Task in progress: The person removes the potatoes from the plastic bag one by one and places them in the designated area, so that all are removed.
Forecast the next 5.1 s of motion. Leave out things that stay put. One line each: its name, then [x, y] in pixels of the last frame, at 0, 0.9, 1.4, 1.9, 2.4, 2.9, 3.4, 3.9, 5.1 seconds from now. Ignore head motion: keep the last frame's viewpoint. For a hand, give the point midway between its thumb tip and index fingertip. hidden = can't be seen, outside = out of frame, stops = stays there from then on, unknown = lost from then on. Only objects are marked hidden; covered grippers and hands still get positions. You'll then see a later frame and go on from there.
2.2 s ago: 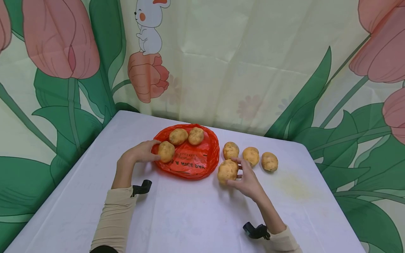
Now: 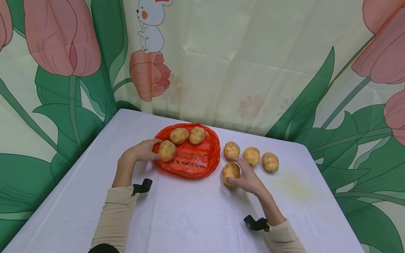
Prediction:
yellow potato: [167, 150] [167, 150] [167, 150] [167, 150] [167, 150] [167, 150] [168, 151] [169, 151] [180, 152]
right hand: [229, 169] [200, 163] [190, 157] [183, 155] [176, 154] [172, 151] [171, 150] [171, 150] [183, 151]

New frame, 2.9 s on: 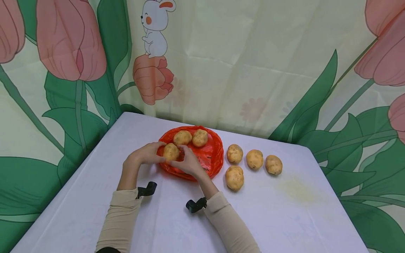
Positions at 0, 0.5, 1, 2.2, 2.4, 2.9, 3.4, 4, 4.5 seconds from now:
yellow potato: [171, 153] [171, 153] [172, 153] [183, 154] [187, 155] [201, 156] [215, 157] [231, 158] [242, 162]
right hand: [175, 154] [174, 153] [174, 153] [187, 154] [190, 155] [203, 157] [218, 158] [233, 158] [244, 162]

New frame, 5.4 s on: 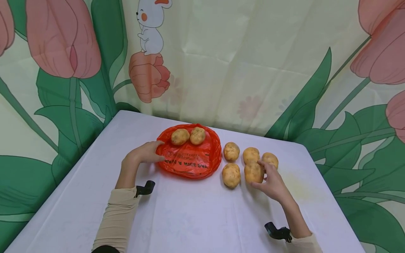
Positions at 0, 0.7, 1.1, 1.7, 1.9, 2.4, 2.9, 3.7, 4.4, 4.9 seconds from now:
right hand: [257, 173] [255, 178] [255, 176] [243, 163] [234, 159] [216, 152] [208, 145] [202, 136] [199, 133] [197, 132]

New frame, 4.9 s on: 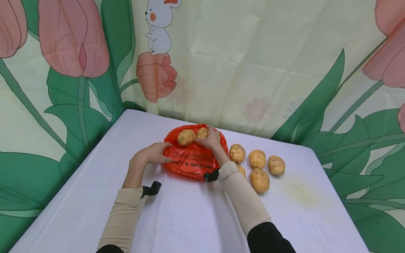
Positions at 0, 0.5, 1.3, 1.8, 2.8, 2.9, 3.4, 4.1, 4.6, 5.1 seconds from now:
yellow potato: [202, 134] [203, 135] [205, 138] [205, 142] [217, 150] [219, 151] [232, 154] [249, 158] [260, 162] [273, 166]
right hand: [203, 133] [204, 135] [205, 137] [206, 142] [218, 151] [220, 151] [234, 155] [252, 159] [263, 162] [276, 166]

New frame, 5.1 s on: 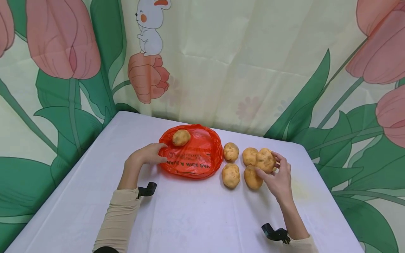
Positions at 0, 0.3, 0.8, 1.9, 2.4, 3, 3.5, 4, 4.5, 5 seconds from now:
yellow potato: [265, 161] [272, 163] [279, 171] [274, 181] stops
right hand: [268, 162] [276, 164] [282, 172] [277, 181] [276, 179] [262, 168] [245, 163] [229, 158] [214, 152] [201, 150]

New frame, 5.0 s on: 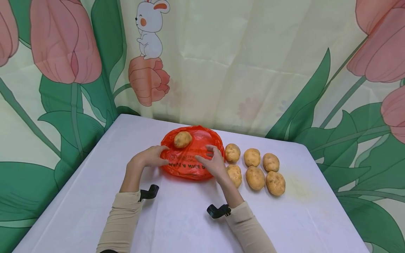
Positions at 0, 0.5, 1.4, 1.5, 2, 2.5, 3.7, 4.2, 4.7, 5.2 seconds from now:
yellow potato: [183, 140] [183, 140] [183, 140] [183, 139] [182, 138] [184, 139] [189, 149] [194, 152] [201, 157] [210, 159]
right hand: [203, 151] [195, 145] [187, 139] [186, 139] [184, 138] [186, 137] [191, 146] [196, 151] [202, 156] [211, 157]

